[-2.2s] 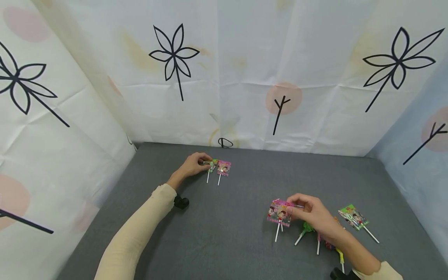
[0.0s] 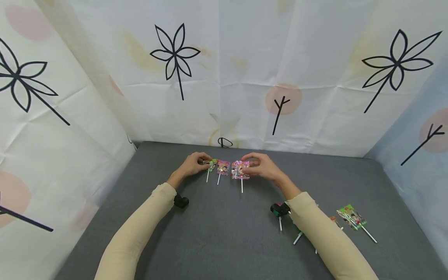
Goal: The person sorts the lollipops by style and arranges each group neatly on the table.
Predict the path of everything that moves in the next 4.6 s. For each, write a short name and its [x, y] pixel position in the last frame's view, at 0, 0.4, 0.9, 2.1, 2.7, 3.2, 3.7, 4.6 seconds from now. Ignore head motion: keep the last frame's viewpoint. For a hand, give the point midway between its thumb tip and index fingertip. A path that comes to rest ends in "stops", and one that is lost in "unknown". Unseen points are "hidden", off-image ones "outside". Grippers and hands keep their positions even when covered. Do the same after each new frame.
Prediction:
right hand: [241, 166] [239, 166] [240, 167] [252, 160] [277, 164] [299, 180] [321, 195] [330, 221]

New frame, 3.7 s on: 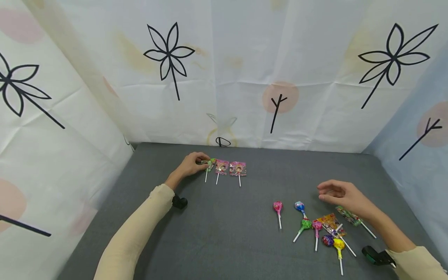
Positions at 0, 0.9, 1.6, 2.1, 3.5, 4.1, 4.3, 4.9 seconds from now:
flat lollipop in orange wrapper: [330, 226] [329, 224] [329, 224] [329, 224] [336, 208] [317, 209] stops
right hand: [320, 193] [329, 219] [332, 224] [331, 226] [334, 215] [324, 205] [322, 207] [320, 215]

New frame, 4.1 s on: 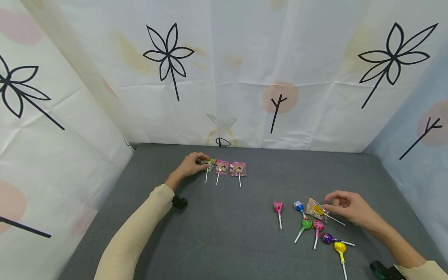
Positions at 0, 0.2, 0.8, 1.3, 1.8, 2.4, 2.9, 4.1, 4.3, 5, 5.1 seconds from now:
flat lollipop in orange wrapper: [317, 209] [317, 209] [317, 209] [316, 205] [317, 196] [312, 192] [304, 188] [290, 198] [283, 196] stops
round yellow lollipop: [339, 247] [339, 247] [339, 247] [339, 247] [339, 247] [339, 247] [339, 247] [339, 247] [339, 247] [334, 234] [333, 233]
right hand: [325, 205] [322, 207] [320, 215] [321, 211] [323, 203] [318, 198] [309, 193] [299, 205] [300, 202] [286, 195] [284, 195]

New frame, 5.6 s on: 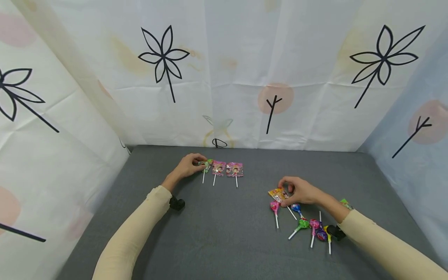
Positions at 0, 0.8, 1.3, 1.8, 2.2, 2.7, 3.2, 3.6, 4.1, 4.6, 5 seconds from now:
flat lollipop in orange wrapper: [279, 195] [282, 194] [281, 176] [268, 171] [261, 170] [252, 171] stops
right hand: [279, 197] [282, 196] [278, 172] [268, 167] [261, 167] [251, 168] [258, 168] [280, 165] [309, 171] [332, 184] [343, 196]

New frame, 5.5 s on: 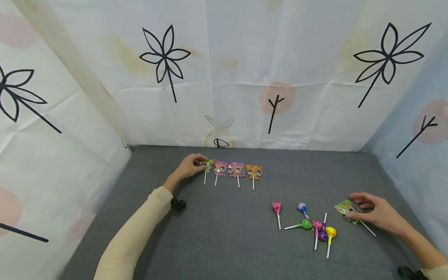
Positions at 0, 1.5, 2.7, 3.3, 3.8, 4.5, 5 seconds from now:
flat lollipop in green wrapper: [349, 211] [349, 209] [353, 205] [337, 190] [309, 174] [281, 172] [273, 175]
right hand: [350, 207] [349, 210] [356, 200] [338, 185] [310, 170] [281, 168] [273, 171]

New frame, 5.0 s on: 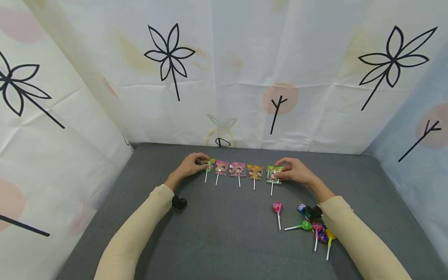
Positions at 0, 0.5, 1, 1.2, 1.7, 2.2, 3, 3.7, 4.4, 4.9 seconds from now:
round blue lollipop: [302, 208] [302, 208] [302, 208] [302, 208] [302, 208] [302, 208] [302, 208] [301, 203] [303, 185] [284, 176]
right hand: [275, 171] [274, 172] [285, 169] [290, 172] [299, 185] [301, 197] [301, 209] [300, 205] [301, 186] [281, 177]

